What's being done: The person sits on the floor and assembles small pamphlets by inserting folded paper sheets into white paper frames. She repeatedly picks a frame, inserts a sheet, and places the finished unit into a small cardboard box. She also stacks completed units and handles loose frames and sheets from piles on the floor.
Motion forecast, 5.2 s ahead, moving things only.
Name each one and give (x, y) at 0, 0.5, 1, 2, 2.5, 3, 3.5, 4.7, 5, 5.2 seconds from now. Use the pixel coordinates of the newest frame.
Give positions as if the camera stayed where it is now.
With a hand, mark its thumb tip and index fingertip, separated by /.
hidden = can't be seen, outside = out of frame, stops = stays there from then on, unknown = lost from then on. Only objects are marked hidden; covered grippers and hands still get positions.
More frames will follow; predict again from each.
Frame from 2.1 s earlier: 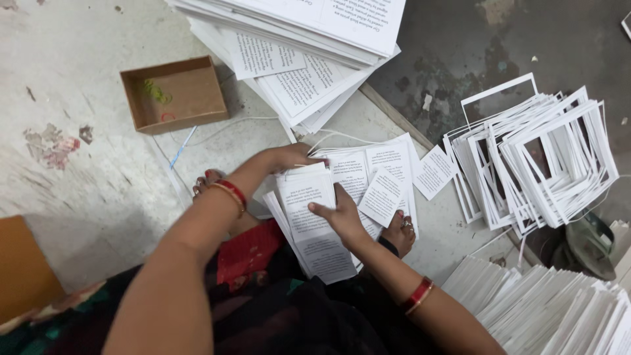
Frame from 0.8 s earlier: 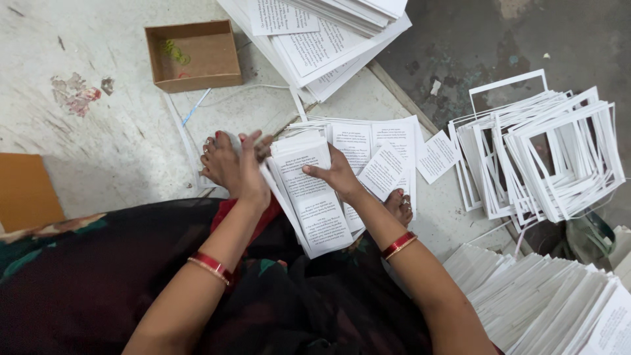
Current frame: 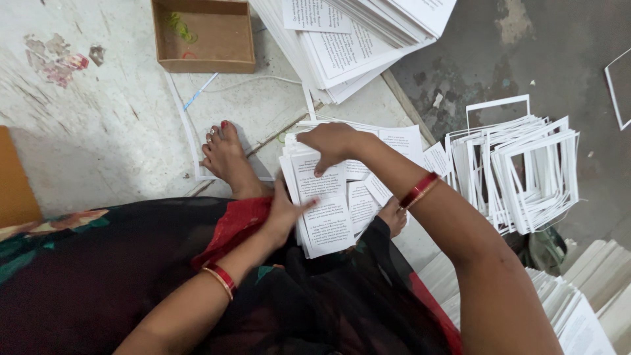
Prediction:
stack of printed cards: (315, 173) (307, 185) (349, 162) (253, 97) (247, 96) outside (87, 65) stops
stack of printed cards: (327, 227) (323, 231) (320, 221) (310, 213) (310, 213) (310, 213) (319, 212) (321, 210) stops
bundle of die-cut printed sheets: (353, 185) (352, 180) (351, 193) (345, 176) (345, 176) (345, 176) (345, 176) (345, 170) stops
left hand: (317, 199)/(291, 168) (320, 214)/(285, 175) (317, 214)/(278, 171) (264, 113)/(248, 83) (265, 112)/(253, 77) outside (110, 26)/(81, 14) (300, 170)/(297, 178) (299, 177)/(303, 177) (301, 174)/(303, 180)
right hand: (317, 179)/(299, 145) (324, 194)/(311, 172) (356, 173)/(369, 145) (264, 115)/(261, 72) (273, 114)/(257, 66) (338, 111)/(349, 56) (308, 196)/(312, 159) (319, 215)/(315, 179) (318, 217)/(305, 183) (318, 216)/(312, 188)

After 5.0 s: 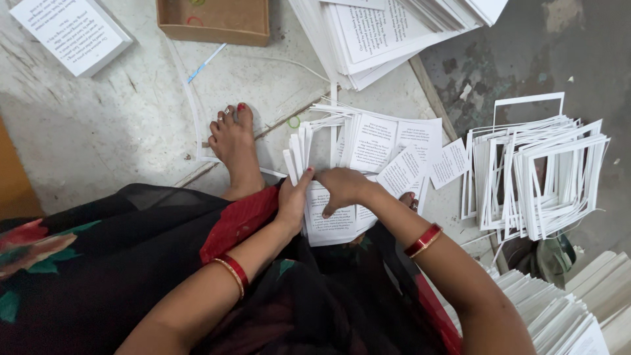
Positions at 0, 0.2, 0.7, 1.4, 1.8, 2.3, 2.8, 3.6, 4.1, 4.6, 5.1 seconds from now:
stack of printed cards: (330, 214) (329, 212) (328, 215) (328, 212) (327, 210) (329, 211) (323, 220) (326, 199) (332, 199) (322, 113) (259, 61)
left hand: (308, 172)/(312, 170) (310, 168)/(310, 174) (307, 173)/(299, 164) (314, 162)/(307, 153) (313, 177)/(311, 176) (311, 184)/(312, 183) (315, 182)/(311, 179) (316, 179)/(311, 170) (314, 177)/(310, 168) (273, 121)/(269, 68) (263, 79)/(245, 42)
right hand: (325, 218)/(314, 179) (325, 217)/(320, 184) (320, 220)/(321, 195) (325, 220)/(324, 192) (321, 214)/(316, 185) (321, 216)/(311, 187) (325, 226)/(322, 213) (326, 208)/(325, 179) (339, 211)/(343, 182) (332, 125)/(342, 95) (263, 85)/(271, 33)

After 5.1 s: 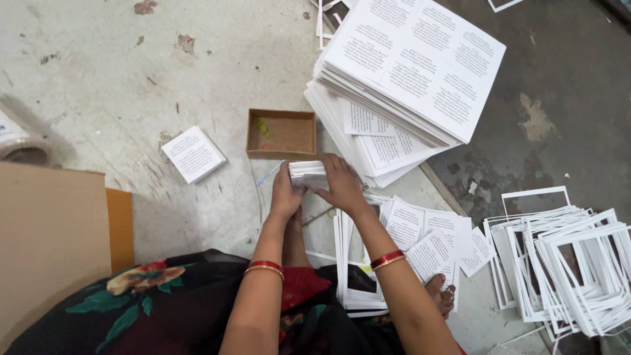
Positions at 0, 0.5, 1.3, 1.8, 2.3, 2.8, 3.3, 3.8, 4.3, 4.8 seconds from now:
stack of printed cards: (309, 174) (306, 175) (303, 160) (184, 147) (195, 166) stops
stack of printed cards: (402, 223) (402, 223) (402, 223) (402, 223) (402, 223) (408, 233) (415, 236) stops
single printed card: (429, 255) (429, 255) (429, 255) (429, 255) (429, 255) (429, 255) (429, 255) (431, 270) (446, 220) (446, 216)
left hand: (308, 186)/(298, 161) (305, 187)/(297, 169) (305, 173)/(283, 148) (180, 145)/(160, 141) (222, 141)/(220, 131) (395, 228)/(367, 220) (397, 231)/(380, 221) (395, 235)/(386, 224) (395, 214)/(385, 217) (395, 208)/(399, 217)
right hand: (309, 190)/(317, 155) (326, 164)/(318, 153) (335, 160)/(326, 143) (381, 179)/(368, 161) (486, 205)/(464, 195) (469, 214)/(469, 214) (441, 229)/(444, 241) (417, 265)/(469, 245) (405, 251)/(418, 226) (420, 235)/(451, 191)

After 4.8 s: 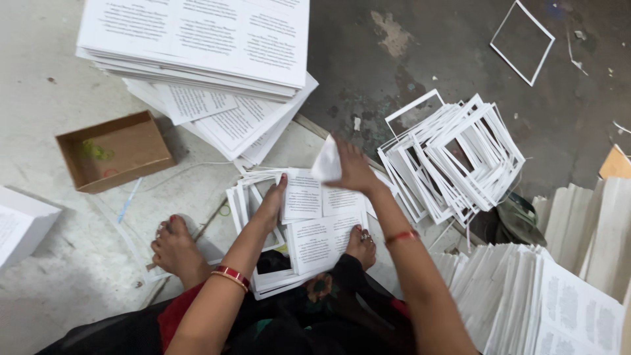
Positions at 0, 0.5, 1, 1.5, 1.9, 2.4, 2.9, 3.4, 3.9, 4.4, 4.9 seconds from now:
stack of printed cards: (302, 194) (299, 193) (300, 192) (304, 194) (306, 192) (303, 196) (291, 193) (302, 190) (289, 182) (293, 178) outside
left hand: (288, 170)/(299, 177) (304, 180)/(299, 179) (308, 195)/(294, 179) (313, 191)/(306, 181) (319, 181)/(311, 177) (314, 193)/(298, 192) (293, 199)/(283, 185) (310, 200)/(303, 173) (293, 193)/(280, 166) (272, 170)/(276, 164) outside
right hand: (321, 187)/(335, 132) (295, 167)/(285, 155) (268, 174)/(265, 172) (279, 149)/(275, 154) (278, 154)/(273, 145) (288, 144)/(288, 134) (298, 149)/(305, 124) (309, 200)/(311, 169) (287, 188)/(307, 158) (302, 186)/(297, 185) (268, 176)/(265, 137)

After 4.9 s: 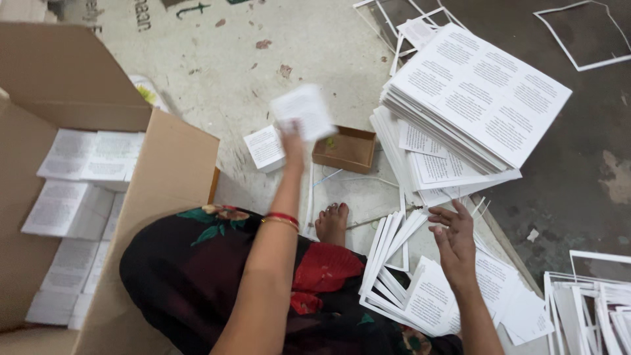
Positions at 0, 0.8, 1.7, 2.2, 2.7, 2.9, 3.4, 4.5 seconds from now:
stack of printed cards: (303, 113) (261, 142) (263, 160) stops
stack of printed cards: (431, 296) (431, 296) (431, 296) (431, 296) (434, 315) (428, 314) (434, 313) (440, 309)
bundle of die-cut printed sheets: (434, 276) (434, 276) (434, 276) (434, 276) (448, 302) (452, 304) (460, 311) (459, 311)
left hand: (297, 110)/(277, 113) (253, 138)/(241, 147) (433, 244)/(437, 243) (435, 285)/(422, 265) (415, 317)/(423, 272) (406, 313)/(418, 277) (415, 322)/(424, 300) (424, 313)/(418, 308)
right hand: (436, 227)/(453, 199) (422, 240)/(433, 216) outside (479, 281)/(474, 282) (462, 275)/(461, 269) (462, 276)/(464, 269) (452, 262)/(464, 256) (451, 258)/(466, 265)

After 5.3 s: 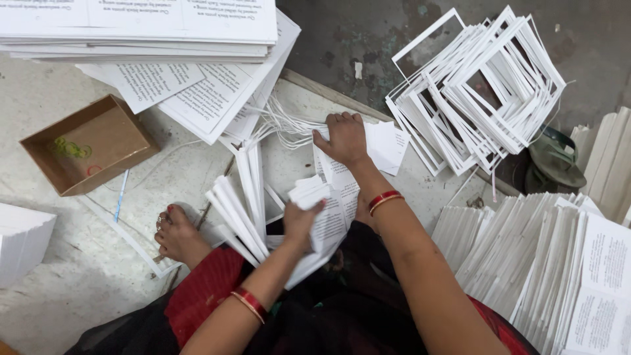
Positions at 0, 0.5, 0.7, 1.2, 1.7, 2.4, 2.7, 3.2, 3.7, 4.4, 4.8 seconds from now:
stack of printed cards: (317, 209) (306, 208) (289, 188) (299, 180) (295, 167) (310, 157) (250, 114) outside outside outside hidden
bundle of die-cut printed sheets: (335, 182) (339, 186) (340, 190) (324, 189) (324, 189) (324, 189) (324, 189) (324, 189) (324, 189) (343, 187) (350, 184)
left hand: (329, 201)/(324, 189) (309, 211)/(298, 195) (287, 208)/(288, 180) (303, 191)/(291, 154) (310, 180)/(298, 149) (299, 172)/(289, 149) (245, 133)/(211, 102) outside outside (332, 148)/(316, 149) (345, 147)/(339, 137)
right hand: (315, 133)/(331, 129) (315, 135)/(331, 131) (315, 131)/(330, 126) (330, 147)/(300, 140) (300, 184)/(304, 141) (320, 163)/(324, 147) (274, 144)/(278, 104) (286, 183)/(278, 149) (358, 115)/(357, 105) (355, 136)/(364, 147) (361, 124)/(366, 131)

